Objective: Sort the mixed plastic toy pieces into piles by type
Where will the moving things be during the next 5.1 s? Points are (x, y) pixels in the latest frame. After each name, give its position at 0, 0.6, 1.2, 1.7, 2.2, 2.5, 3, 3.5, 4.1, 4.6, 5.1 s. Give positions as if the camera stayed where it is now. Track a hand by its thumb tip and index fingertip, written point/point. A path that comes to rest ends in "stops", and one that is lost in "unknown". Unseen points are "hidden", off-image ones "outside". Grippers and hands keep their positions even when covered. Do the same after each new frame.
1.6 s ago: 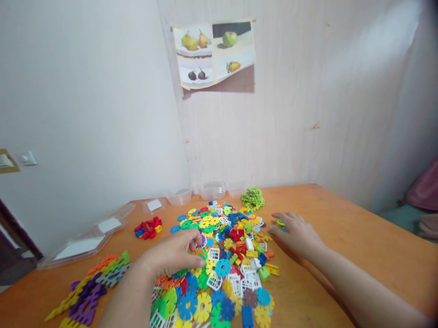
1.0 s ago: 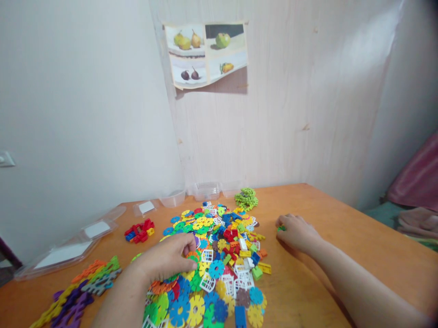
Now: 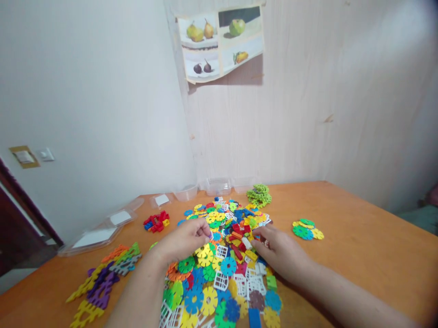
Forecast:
yellow flower disc: (204, 251) (243, 251) (289, 224) (289, 227) (289, 232) stops
yellow flower disc: (206, 258) (206, 258) (206, 258) (211, 255) (216, 252) (219, 250) (246, 250) (284, 220) (290, 223) (296, 225) (296, 225)
orange flower disc: hidden hidden hidden hidden hidden hidden hidden (232, 239) (230, 239) (235, 230) (256, 236)
left hand: (211, 239)/(209, 237) (247, 237)/(241, 226) (219, 229)/(216, 233) (215, 264)/(206, 247) (218, 243)/(216, 243) (223, 238)/(228, 232) (245, 236)/(246, 225) (222, 218)/(220, 214) (235, 244)/(230, 234) (234, 227)/(232, 230) (243, 230)/(239, 224)
right hand: (255, 241)/(253, 240) (243, 265)/(238, 250) (288, 227)/(292, 225) (273, 234)/(274, 232) (258, 254)/(255, 253) (257, 244)/(253, 245) (246, 264)/(241, 247) (282, 225)/(287, 223) (275, 229)/(274, 224) (259, 239)/(255, 226) (256, 245)/(253, 229)

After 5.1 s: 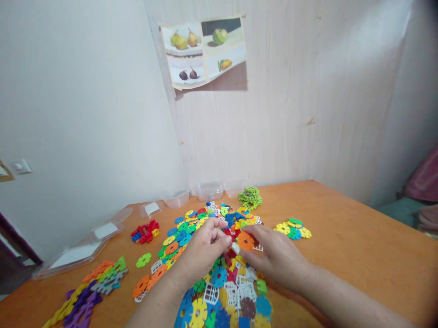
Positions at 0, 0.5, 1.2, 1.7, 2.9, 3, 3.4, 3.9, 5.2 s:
orange flower disc: (245, 241) (280, 226) (279, 227) (278, 229) (278, 229) (278, 229) (278, 229) (278, 229) hidden
green flower disc: (213, 259) (213, 259) (210, 257) (234, 257) hidden hidden (282, 231) (282, 231) hidden
light blue flower disc: (219, 277) (219, 277) (219, 277) (219, 277) (215, 272) (213, 270) (221, 255) (226, 258) (279, 229)
left hand: (231, 236)/(228, 230) (212, 258)/(212, 249) (209, 256)/(209, 254) (233, 253)/(226, 245) (220, 292)/(216, 271) (218, 284)/(214, 270) (229, 262)/(222, 252) (238, 267)/(226, 251) (205, 245)/(207, 241)
right hand: (246, 250)/(242, 234) (278, 229)/(283, 226) (260, 230)/(258, 223) (238, 272)/(231, 245) (261, 235)/(260, 227) (257, 238)/(255, 230) (241, 274)/(230, 247) (237, 279)/(225, 256) (273, 229)/(273, 221)

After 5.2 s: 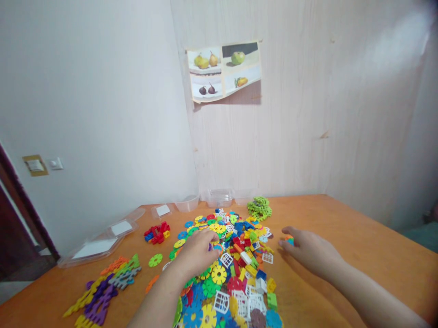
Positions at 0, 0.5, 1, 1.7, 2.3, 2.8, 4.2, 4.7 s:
orange flower disc: hidden hidden hidden (221, 252) (262, 245) (300, 231) hidden (306, 241)
left hand: (215, 251)/(217, 247) (216, 252)/(218, 254) (212, 244)/(218, 242) (217, 251)/(218, 252) (246, 251)/(245, 251) (230, 241)/(230, 244) (230, 247)/(233, 251) (233, 245)/(236, 245)
right hand: (284, 241)/(284, 233) (275, 248)/(271, 245) (273, 248)/(267, 246) (266, 252)/(261, 254) (263, 242)/(263, 253) (300, 228)/(298, 232) (271, 250)/(271, 250) (270, 246)/(270, 247)

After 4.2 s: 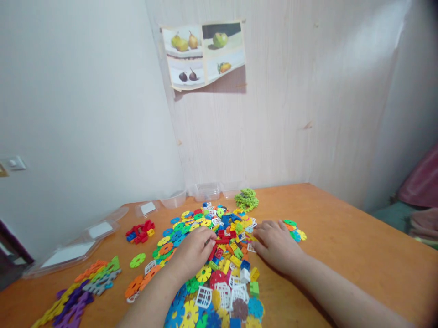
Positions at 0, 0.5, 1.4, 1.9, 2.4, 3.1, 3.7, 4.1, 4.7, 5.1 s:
yellow lattice piece: hidden hidden (233, 234) (122, 251) hidden hidden hidden hidden hidden hidden
left hand: (215, 241)/(218, 244) (217, 239)/(221, 239) (238, 225)/(234, 223) (117, 244)/(118, 244) (85, 264)/(81, 268) outside/(173, 261) (209, 248)/(200, 228) (177, 214)/(182, 216) (180, 222)/(187, 225) (185, 222)/(189, 223)
right hand: (256, 240)/(256, 241) (255, 237)/(255, 237) (243, 245)/(238, 239) (245, 243)/(240, 231) (247, 241)/(241, 232) (245, 242)/(239, 234) (244, 244)/(237, 238) (245, 245)/(238, 240) (244, 244)/(239, 244) (245, 242)/(240, 242)

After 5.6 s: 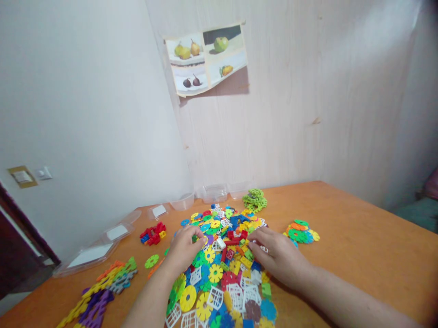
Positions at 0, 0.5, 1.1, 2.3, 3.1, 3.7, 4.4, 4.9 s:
yellow flower disc: (203, 240) (202, 239) (243, 250) hidden (293, 226) (293, 226) hidden hidden
green flower disc: hidden hidden hidden (197, 239) (199, 231) (239, 250) (292, 224) (288, 229)
left hand: (206, 239)/(204, 241) (208, 240)/(201, 240) (243, 253)/(240, 250) (200, 239)/(201, 235) (208, 229)/(210, 229) (243, 256)/(240, 244) (192, 226)/(192, 227) (209, 239)/(212, 237)
right hand: (254, 245)/(248, 245) (255, 244)/(249, 244) (246, 251)/(241, 254) (283, 219)/(283, 223) (260, 235)/(259, 242) (246, 254)/(242, 254) (295, 221)/(291, 217) (292, 219)/(290, 215)

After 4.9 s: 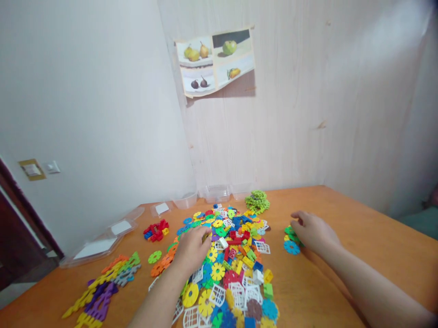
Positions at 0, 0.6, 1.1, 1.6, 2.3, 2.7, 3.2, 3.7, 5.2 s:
green flower disc: (290, 231) (281, 227) stops
yellow flower disc: hidden hidden (224, 237) (264, 230) (289, 226) stops
purple flower disc: (215, 238) (215, 238) (215, 238) (215, 238) (215, 238) (214, 238) (213, 239) (235, 248) hidden
left hand: (211, 238)/(214, 236) (205, 230)/(209, 227) (219, 230)/(221, 226) (225, 232)/(226, 227) (194, 230)/(191, 230) (216, 245)/(222, 231) (214, 235)/(217, 240) (233, 244)/(233, 244) (196, 244)/(190, 239)
right hand: (294, 222)/(293, 218) (290, 228)/(284, 227) (262, 235)/(256, 232) (269, 229)/(264, 226) (291, 221)/(291, 219) (280, 223)/(279, 227) (277, 226)/(275, 232) (249, 252)/(245, 254) (287, 222)/(292, 233)

